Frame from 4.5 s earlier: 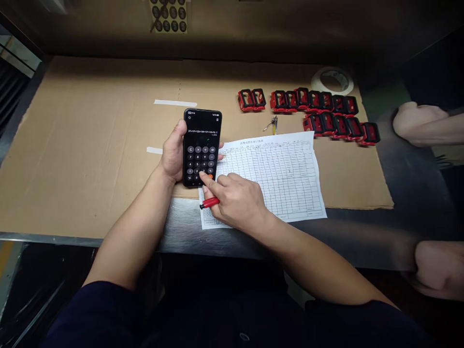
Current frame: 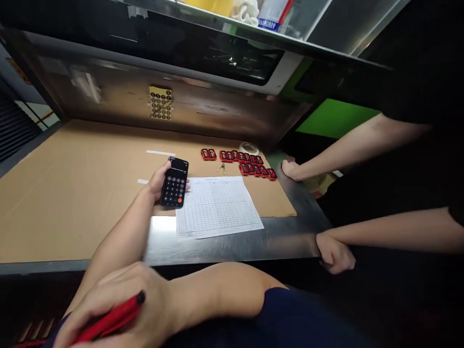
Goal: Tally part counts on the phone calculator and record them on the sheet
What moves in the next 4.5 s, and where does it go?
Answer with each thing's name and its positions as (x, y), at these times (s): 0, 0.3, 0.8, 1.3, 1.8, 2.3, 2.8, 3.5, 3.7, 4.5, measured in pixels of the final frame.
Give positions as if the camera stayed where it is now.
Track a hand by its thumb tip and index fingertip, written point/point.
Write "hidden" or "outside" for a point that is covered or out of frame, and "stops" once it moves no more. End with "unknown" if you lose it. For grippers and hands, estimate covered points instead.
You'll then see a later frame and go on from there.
red and black pen: (102, 326) (220, 194) (220, 190) (218, 196) (219, 194) (218, 197) (218, 196) (227, 195) (226, 204) (217, 198)
right hand: outside/(70, 339) (213, 188)/(206, 190) (205, 186)/(207, 189) (202, 195)/(204, 197) (203, 194)/(205, 196) (202, 195)/(203, 199) (202, 196)/(204, 199) (209, 189)/(210, 194) (209, 198)/(209, 198) (205, 192)/(201, 190)

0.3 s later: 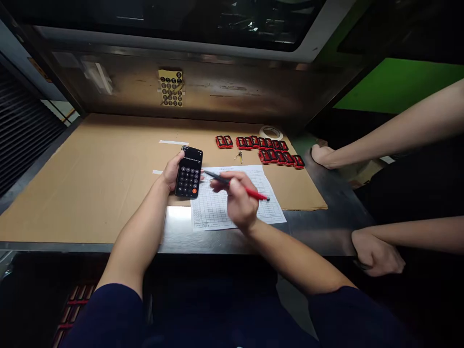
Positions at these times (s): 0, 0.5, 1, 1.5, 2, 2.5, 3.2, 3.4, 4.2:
red and black pen: (236, 186) (237, 181) (234, 187) (235, 185) (234, 188) (234, 187) (244, 186) (244, 196) (233, 189)
right hand: (229, 179)/(221, 182) (219, 176)/(222, 180) (217, 186)/(219, 188) (217, 184)/(219, 187) (217, 186)/(218, 190) (217, 186)/(219, 190) (224, 180)/(226, 185) (224, 189)/(224, 189) (220, 182)/(215, 181)

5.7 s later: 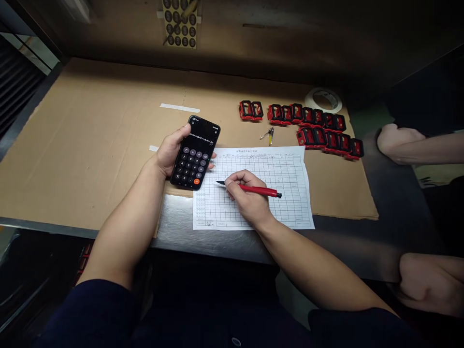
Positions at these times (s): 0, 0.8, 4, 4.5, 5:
red and black pen: (249, 189) (242, 206) (259, 205) stops
left hand: (192, 124)/(212, 142) (190, 120)/(211, 143) (178, 126)/(206, 142) stops
right hand: (224, 180)/(227, 185) (223, 183)/(232, 202) unknown

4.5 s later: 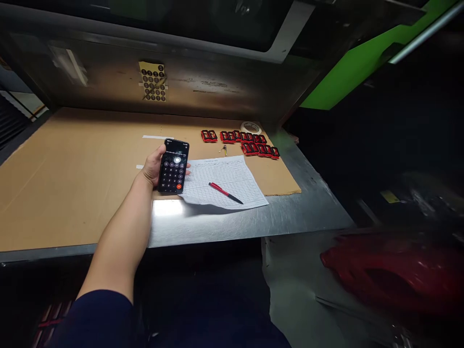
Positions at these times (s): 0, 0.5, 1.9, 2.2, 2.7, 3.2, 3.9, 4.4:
black smartphone: (174, 167) (172, 167) (181, 166) stops
left hand: (163, 144)/(184, 157) (164, 144)/(184, 156) (172, 143)/(193, 157) (173, 142)/(195, 154) (173, 144)/(196, 155) (172, 143)/(195, 150) stops

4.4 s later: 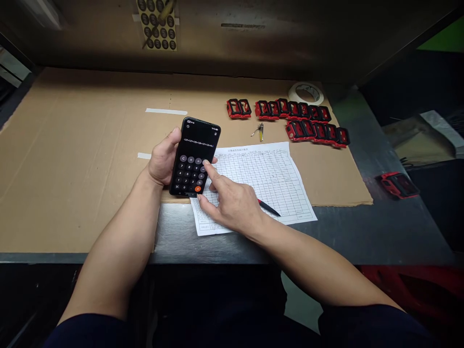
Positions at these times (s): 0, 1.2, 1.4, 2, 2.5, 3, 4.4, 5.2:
black smartphone: (195, 158) (193, 157) (194, 158) (194, 158) (186, 156) (179, 151) stops
red and black pen: (261, 204) (261, 204) (256, 197) (260, 174) (241, 188) stops
white paper tally sheet: (249, 189) (249, 189) (249, 179) (251, 183) (247, 186) stops
left hand: (177, 119)/(215, 130) (172, 122)/(211, 143) (171, 122)/(210, 143) (175, 123)/(211, 143) (177, 126)/(205, 139) (172, 119)/(197, 135) (166, 115)/(198, 137) (160, 118)/(198, 136)
right hand: (201, 193)/(203, 161) (238, 188)/(240, 190) (263, 198)/(267, 198) (250, 168)/(253, 171) (221, 186)/(222, 188) (217, 184)/(220, 187) stops

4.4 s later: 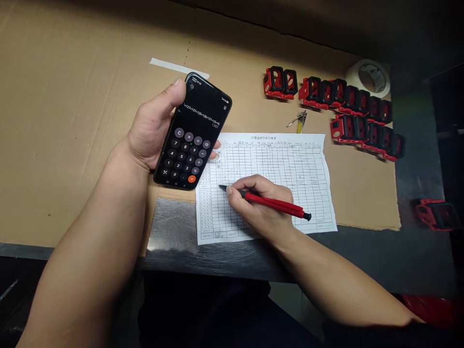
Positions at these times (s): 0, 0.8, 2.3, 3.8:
left hand: (182, 65)/(222, 114) (170, 72)/(220, 113) (183, 63)/(221, 115) (191, 71)/(221, 117)

